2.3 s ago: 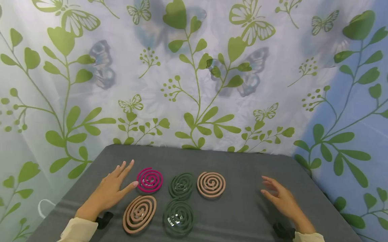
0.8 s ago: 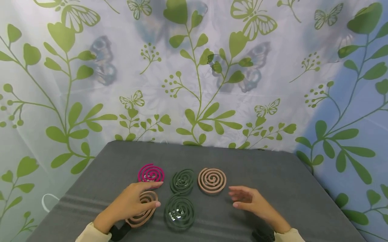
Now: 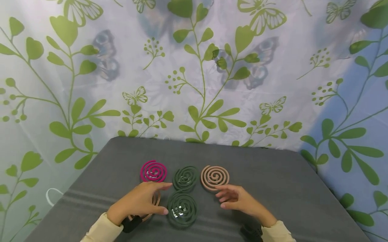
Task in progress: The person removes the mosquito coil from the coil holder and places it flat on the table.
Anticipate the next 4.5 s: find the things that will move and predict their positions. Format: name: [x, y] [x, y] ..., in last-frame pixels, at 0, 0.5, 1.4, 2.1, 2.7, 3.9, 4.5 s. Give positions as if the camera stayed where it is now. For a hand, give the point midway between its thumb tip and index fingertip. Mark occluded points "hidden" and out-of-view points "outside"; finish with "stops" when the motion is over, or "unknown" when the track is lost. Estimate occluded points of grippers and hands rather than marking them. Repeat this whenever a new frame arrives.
dark green mosquito coil: [182, 209] [182, 209] [182, 209] [183, 206] [187, 201] [211, 189] [221, 184]
left hand: [174, 198] [174, 201] [174, 205] [175, 205] [179, 200] [202, 187] [216, 182]
right hand: [221, 196] [211, 199] [199, 205] [197, 205] [201, 197] [225, 188] [237, 184]

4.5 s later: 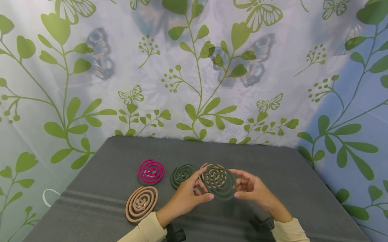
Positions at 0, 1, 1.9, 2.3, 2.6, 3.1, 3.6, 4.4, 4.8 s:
dark green mosquito coil: [219, 182] [236, 178] [244, 178] [248, 179] [247, 180] [246, 182] [244, 183] stops
left hand: [213, 181] [229, 178] [238, 178] [242, 179] [241, 181] [241, 185] stops
right hand: [234, 182] [248, 179] [257, 180] [260, 181] [260, 183] stops

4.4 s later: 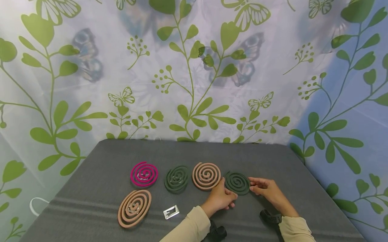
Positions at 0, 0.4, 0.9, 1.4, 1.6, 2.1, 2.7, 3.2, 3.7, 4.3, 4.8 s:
left hand: [233, 187] [235, 187] [241, 186] [239, 180] [236, 177] [226, 179] [195, 181] [173, 185] [147, 180] [129, 184] [126, 190]
right hand: [253, 184] [253, 183] [253, 179] [250, 174] [247, 174] [239, 177] [219, 185] [207, 188] [195, 191] [179, 195] [168, 194]

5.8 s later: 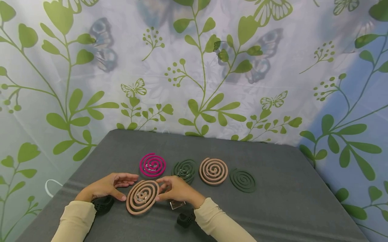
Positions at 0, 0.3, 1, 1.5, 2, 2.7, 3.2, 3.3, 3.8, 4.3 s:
tan mosquito coil: [142, 197] [142, 197] [142, 194] [147, 185] [165, 180] [187, 178] [197, 179] [199, 179] [208, 178] [218, 178]
left hand: [135, 188] [135, 188] [136, 185] [140, 177] [155, 172] [177, 173] [188, 175] [189, 175] [199, 175] [210, 176]
right hand: [158, 191] [159, 192] [158, 191] [165, 181] [180, 176] [201, 175] [211, 176] [213, 176] [222, 175] [232, 177]

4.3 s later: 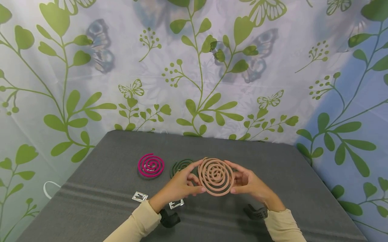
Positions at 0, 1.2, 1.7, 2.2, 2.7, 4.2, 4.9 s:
tan mosquito coil: [216, 177] [241, 178] [248, 178] [253, 179] [258, 180] [270, 180] [271, 180]
left hand: [208, 175] [233, 176] [240, 177] [245, 179] [251, 180] [261, 182] [263, 185]
right hand: [229, 175] [255, 176] [261, 177] [267, 179] [272, 181] [286, 185] [285, 183]

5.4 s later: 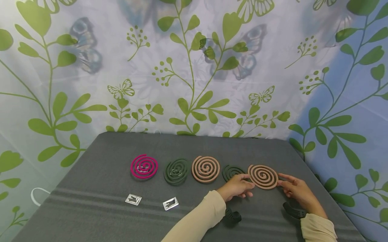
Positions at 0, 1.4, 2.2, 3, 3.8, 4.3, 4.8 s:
left hand: [257, 182] [239, 171] [211, 162] [201, 161] [199, 161] [198, 162] [197, 165]
right hand: [282, 179] [268, 169] [252, 169] [235, 169] [222, 168] [218, 169] [217, 170]

